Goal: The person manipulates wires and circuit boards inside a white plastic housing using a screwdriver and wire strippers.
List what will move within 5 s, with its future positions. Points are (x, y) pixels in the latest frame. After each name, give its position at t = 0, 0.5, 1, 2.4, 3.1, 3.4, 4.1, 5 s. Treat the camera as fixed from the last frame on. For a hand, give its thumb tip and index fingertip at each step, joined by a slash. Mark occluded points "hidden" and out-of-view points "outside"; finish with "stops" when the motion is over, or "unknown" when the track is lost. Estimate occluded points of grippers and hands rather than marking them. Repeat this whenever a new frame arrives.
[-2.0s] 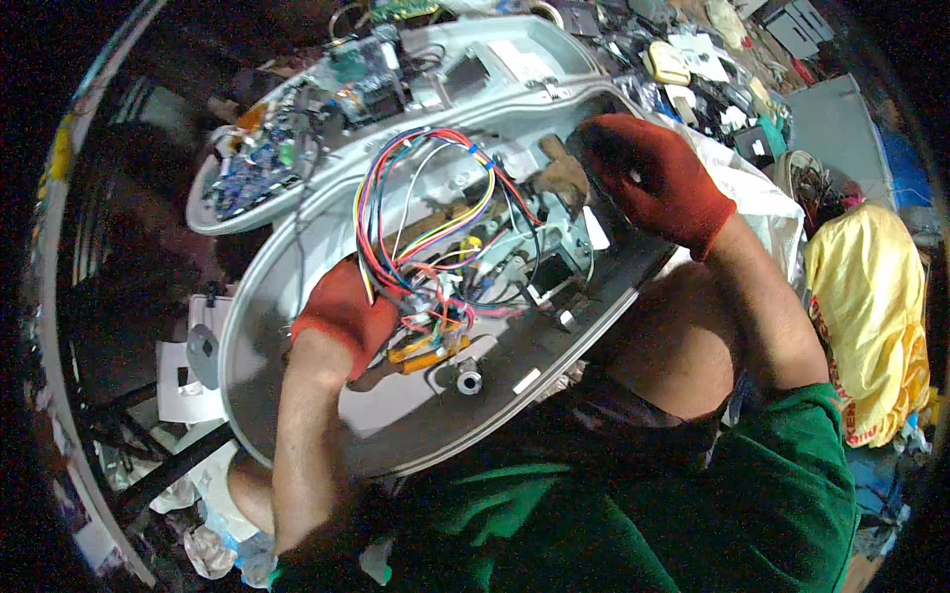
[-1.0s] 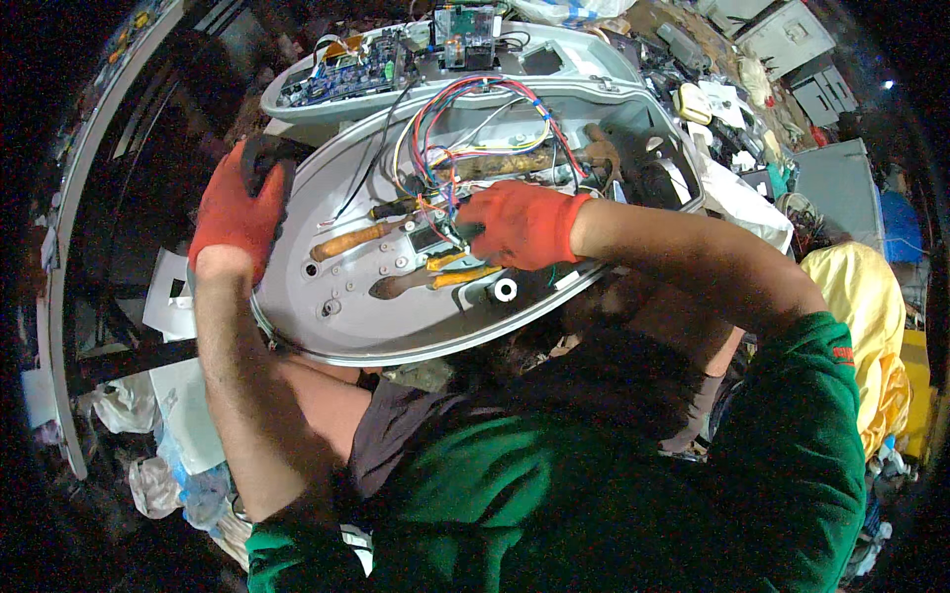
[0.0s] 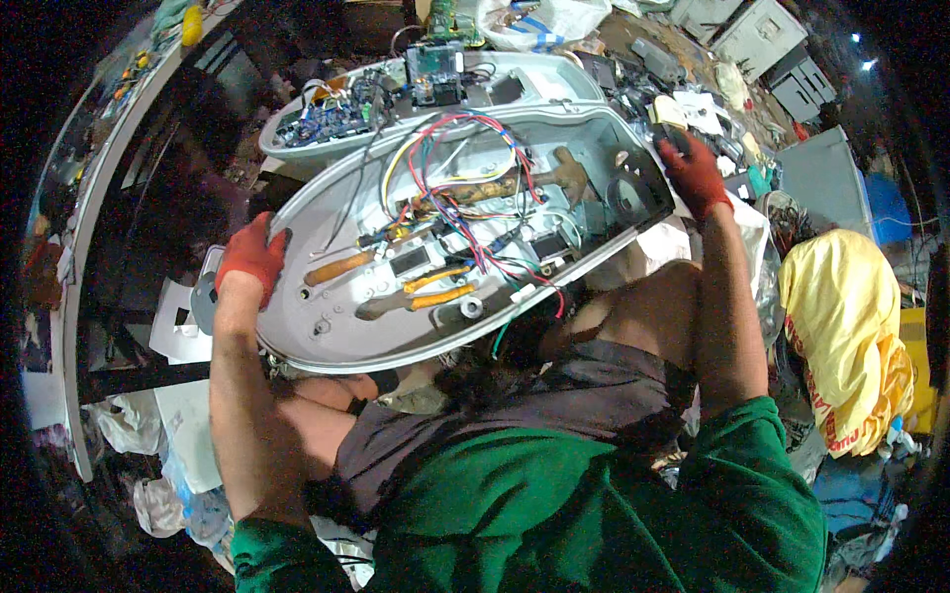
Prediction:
white plastic housing: (460, 240) (473, 259) stops
yellow and black screwdriver: (668, 139) (665, 193) (575, 192) (543, 226) stops
left hand: (280, 231)/(263, 212) (269, 208)/(255, 182) (531, 222)/(538, 224) (535, 266)/(543, 263) (535, 262)/(541, 261) (533, 259)/(539, 259) (530, 262)/(538, 259) (541, 265)/(542, 261)
right hand: (659, 141)/(665, 133) (665, 209)/(647, 181) (555, 212)/(550, 192) (522, 194)/(505, 170) (520, 186)/(508, 168) (521, 185)/(509, 175) (525, 185)/(515, 180) (531, 183)/(523, 184)

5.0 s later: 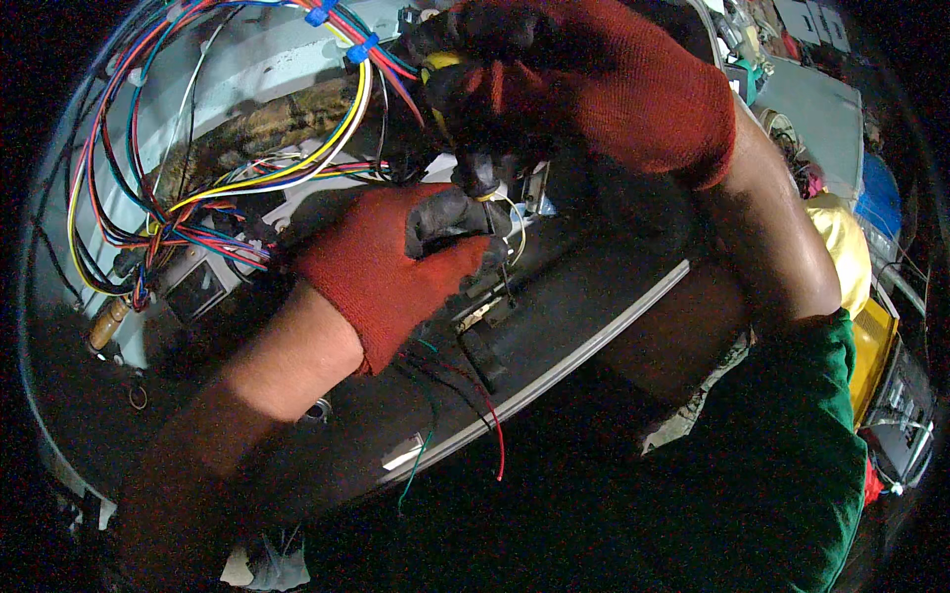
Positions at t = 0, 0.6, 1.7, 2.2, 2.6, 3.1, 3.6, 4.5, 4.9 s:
white plastic housing: (349, 252) (349, 252) (310, 249) (282, 197) (300, 183) (294, 181) (313, 131) (269, 82) (261, 74)
yellow and black screwdriver: (475, 163) (485, 186) (729, 435) (583, 321) hidden hidden hidden (543, 347) (545, 345)
hinged grey housing flap: hidden (605, 363) (605, 363) (613, 314) (624, 298) (633, 309) (647, 320) (601, 287) (615, 286)
left hand: (481, 250)/(480, 225) (479, 251)/(453, 228) (441, 451)/(431, 346) (387, 400)/(402, 309) (405, 406)/(408, 302) (401, 415)/(410, 333) (371, 406)/(378, 317) (291, 389)/(273, 309) (300, 380)/(287, 297)
right hand: (496, 98)/(464, 86) (489, 131)/(445, 79) (710, 470)/(780, 372) (525, 362)/(660, 250) (575, 331)/(614, 263) (602, 343)/(634, 280) (593, 361)/(608, 292) (575, 353)/(540, 267) (593, 347)/(544, 254)

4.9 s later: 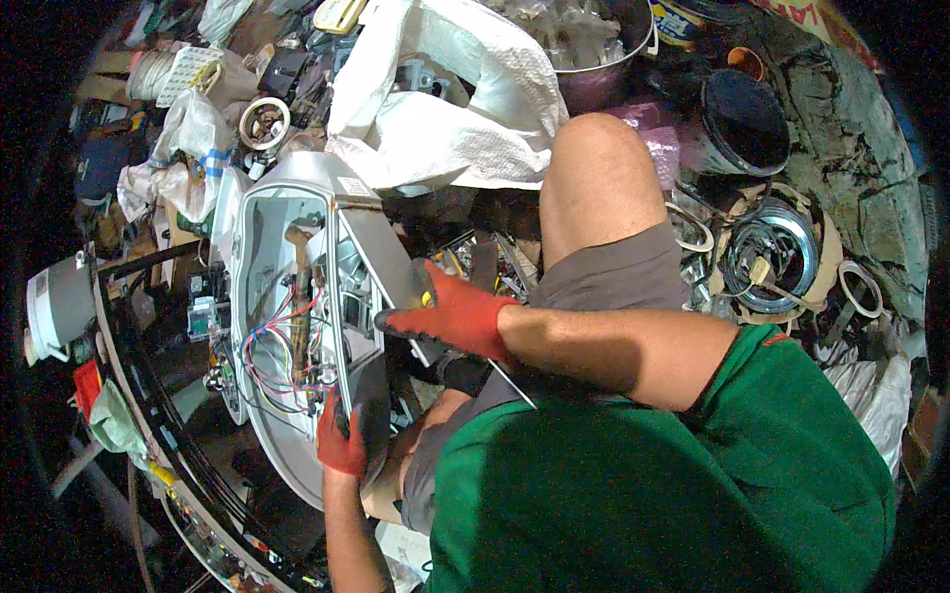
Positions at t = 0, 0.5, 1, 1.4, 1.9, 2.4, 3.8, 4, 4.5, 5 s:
white plastic housing: (304, 326) (305, 324) (318, 341) (320, 340) (334, 332) stops
yellow and black screwdriver: (451, 323) (472, 295) (525, 295) (532, 244) (215, 200) (274, 193) (334, 323) (336, 320) (340, 310) (340, 310)
blue screwdriver: hidden hidden hidden hidden hidden hidden hidden hidden (294, 332) (302, 363)
metal chassis with colored wire bundle: (297, 374) (297, 374) (297, 374) (297, 374) (297, 374) (297, 374) (313, 385) (315, 387) (312, 390) (319, 376)
hinged grey housing flap: (392, 274) (393, 275) (402, 270) (414, 285) stops
left hand: (354, 413)/(333, 387) (361, 385)/(313, 350) (366, 283)/(308, 242) (342, 265)/(308, 241) (277, 267)/(263, 241) (377, 275)/(338, 235) (345, 349)/(335, 337) (351, 342)/(335, 329) (332, 364)/(317, 342) (297, 366)/(291, 356)
right hand: (387, 325)/(421, 273) (410, 305)/(414, 270) (440, 305)/(431, 263) (453, 240)/(457, 216) (190, 221)/(160, 180) (255, 219)/(226, 183) (324, 338)/(296, 323) (324, 334)/(298, 320) (298, 324)/(269, 305) (281, 328)/(272, 321)

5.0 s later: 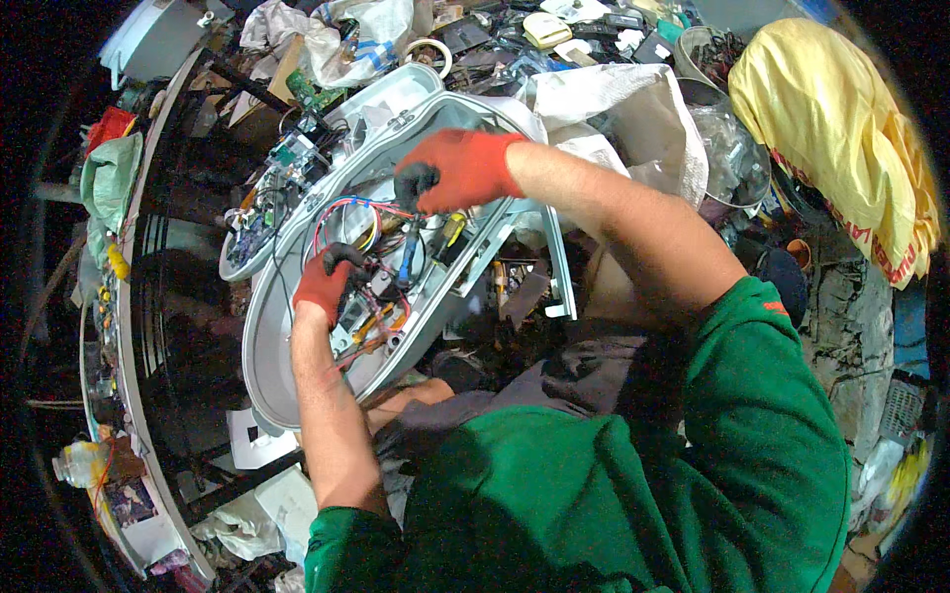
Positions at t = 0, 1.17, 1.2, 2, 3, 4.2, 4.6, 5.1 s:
blue screwdriver: (408, 249) (465, 117) (458, 119) (488, 137) (487, 159) hidden hidden hidden
left hand: (346, 262)/(344, 251) (170, 324)/(185, 304) (190, 325)/(206, 297) (470, 203)/(473, 174) (474, 209)/(484, 182) (477, 208)/(474, 184) (486, 193)/(474, 177) (486, 187)/(477, 167)
right hand: (423, 205)/(408, 195) (467, 97)/(444, 69) (468, 96)/(445, 67) (506, 139)/(488, 115) (510, 161)/(488, 132) (491, 184)/(478, 169) (491, 175)/(480, 148) (490, 172)/(465, 153)

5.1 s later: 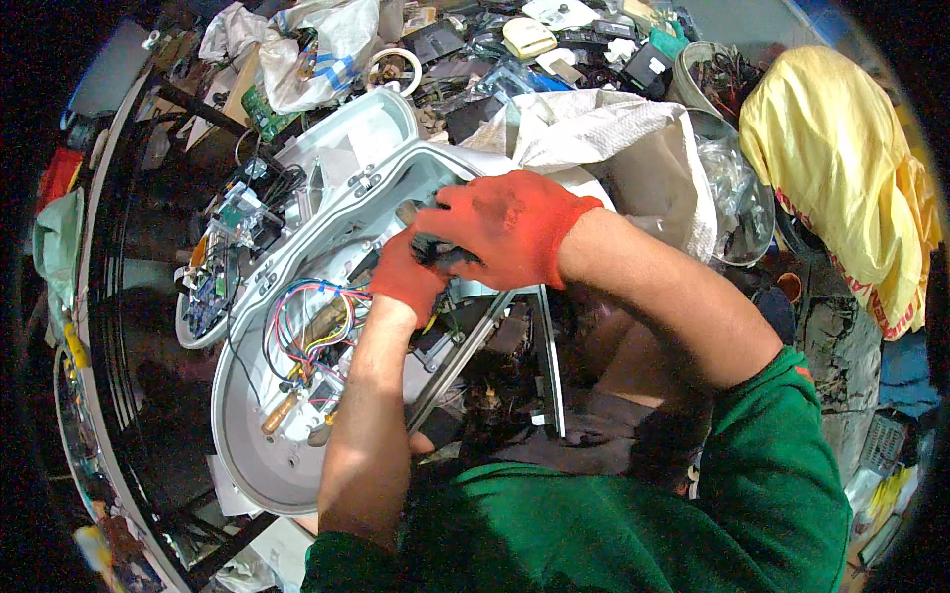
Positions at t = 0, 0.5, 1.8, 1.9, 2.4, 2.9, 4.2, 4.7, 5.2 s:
blue screwdriver: hidden hidden hidden hidden hidden (474, 216) hidden (479, 248) (457, 268)
red circuit board in metal bracket: hidden hidden hidden hidden hidden hidden (447, 247) (320, 256) (273, 371)
left hand: (464, 257)/(452, 229) (451, 254)/(437, 215) (434, 253)/(424, 238) (434, 255)/(427, 239) (465, 255)/(464, 230) (471, 255)/(463, 224) (463, 296)/(468, 241) (327, 281)/(302, 225) (241, 405)/(257, 328)
right hand: (470, 256)/(438, 230) (456, 259)/(432, 217) (471, 249)/(445, 232) (480, 247)/(452, 230) (475, 222)/(458, 196) (495, 204)/(452, 161) (488, 291)/(485, 247) (465, 277)/(460, 222) (363, 409)/(299, 291)

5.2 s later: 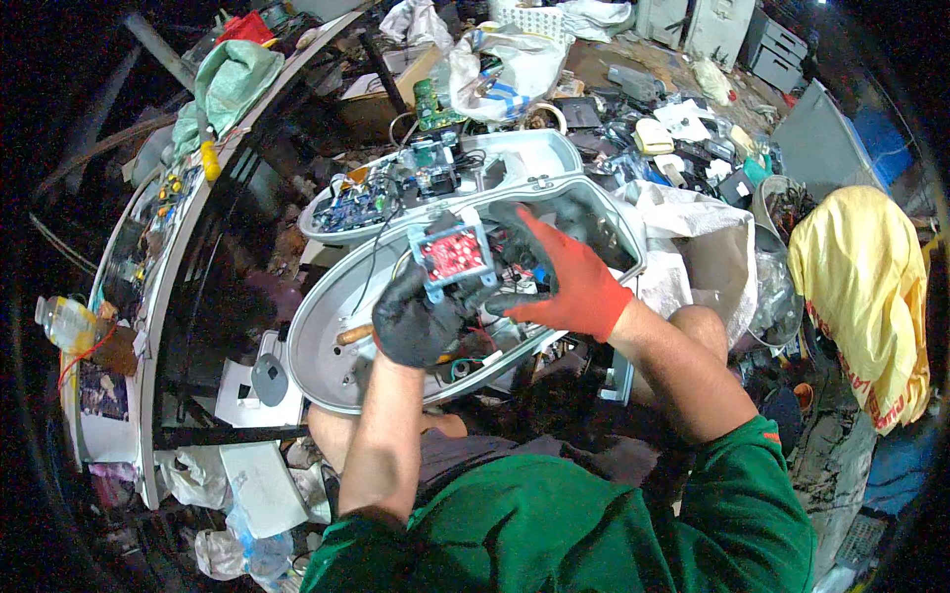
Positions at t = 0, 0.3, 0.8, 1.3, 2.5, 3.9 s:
blue screwdriver: (591, 260) (582, 262) (566, 267) (532, 216) (468, 245) (463, 258)
red circuit board in metal bracket: (453, 256) (445, 280) (427, 289) (386, 233) (404, 243) (405, 254)
left hand: (415, 264)/(451, 226) (405, 290)/(443, 254) (371, 275)/(418, 247) (357, 232)/(391, 203) (427, 270)/(429, 250) (416, 268)/(423, 228)
right hand: (512, 310)/(516, 211) (493, 327)/(484, 230) (556, 214)/(550, 197) (556, 225)/(557, 203) (505, 278)/(504, 235) (502, 298)/(499, 256)

